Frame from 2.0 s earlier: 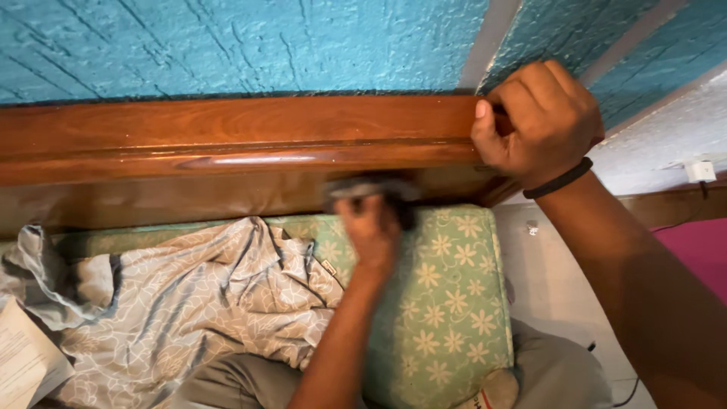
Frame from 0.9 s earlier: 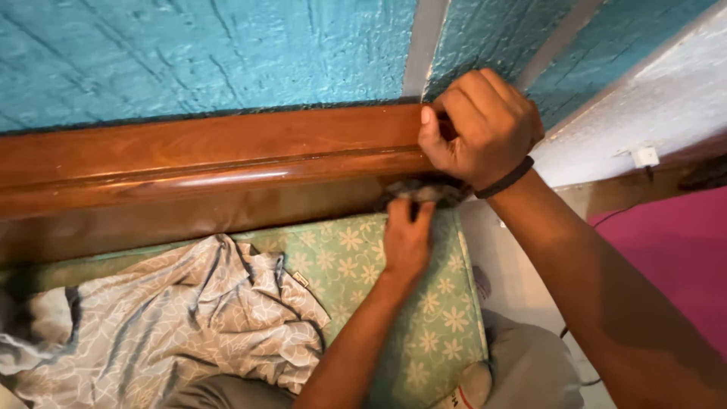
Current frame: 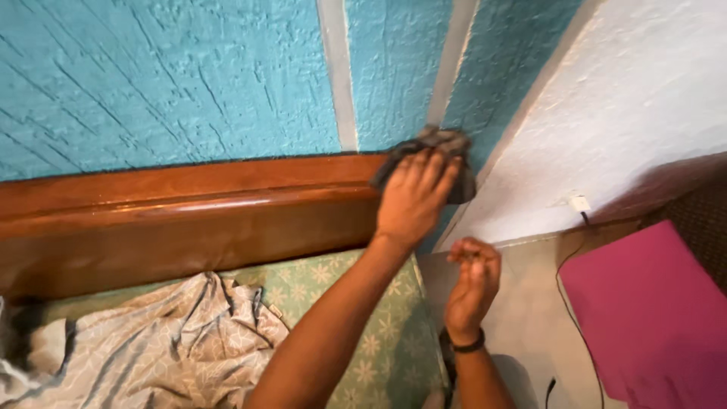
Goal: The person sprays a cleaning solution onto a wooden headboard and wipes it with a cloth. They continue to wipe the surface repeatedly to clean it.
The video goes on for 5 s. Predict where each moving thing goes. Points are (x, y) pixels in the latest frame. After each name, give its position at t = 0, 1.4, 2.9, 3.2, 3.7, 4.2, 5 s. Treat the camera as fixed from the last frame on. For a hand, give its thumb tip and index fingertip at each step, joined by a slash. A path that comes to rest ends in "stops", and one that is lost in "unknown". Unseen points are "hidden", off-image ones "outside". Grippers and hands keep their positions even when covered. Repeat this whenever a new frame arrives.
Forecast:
dark gray plaid cloth: (432, 161) (243, 187) outside outside outside outside outside
left hand: (440, 188)/(456, 155) (264, 200)/(253, 176) (3, 226)/outside (26, 227)/outside outside outside outside
right hand: (482, 264)/(471, 246) (315, 172)/(318, 175) (47, 218)/(44, 178) (58, 226)/(49, 182) outside outside outside

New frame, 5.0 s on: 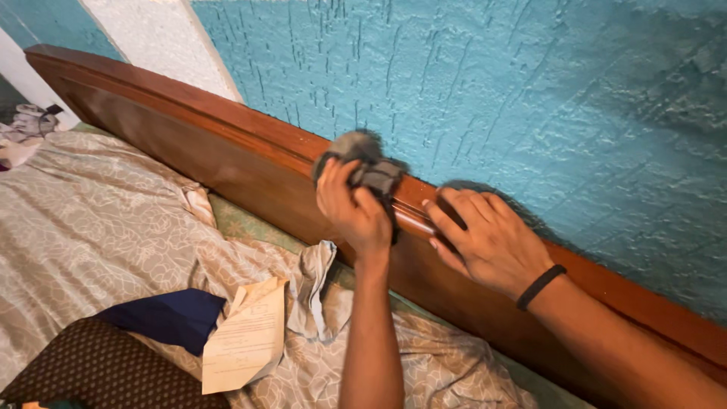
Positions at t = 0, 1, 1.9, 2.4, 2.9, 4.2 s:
dark gray plaid cloth: (362, 168) (337, 212) (338, 237) (328, 232) (349, 218) outside
left hand: (352, 188)/(346, 168) (352, 208)/(321, 201) (350, 233)/(338, 226) (352, 235)/(344, 230) (370, 217)/(347, 211) outside
right hand: (435, 241)/(434, 204) (432, 244)/(407, 211) (432, 243)/(414, 212) (432, 242)/(411, 210) (434, 244)/(413, 211) outside/(416, 386)

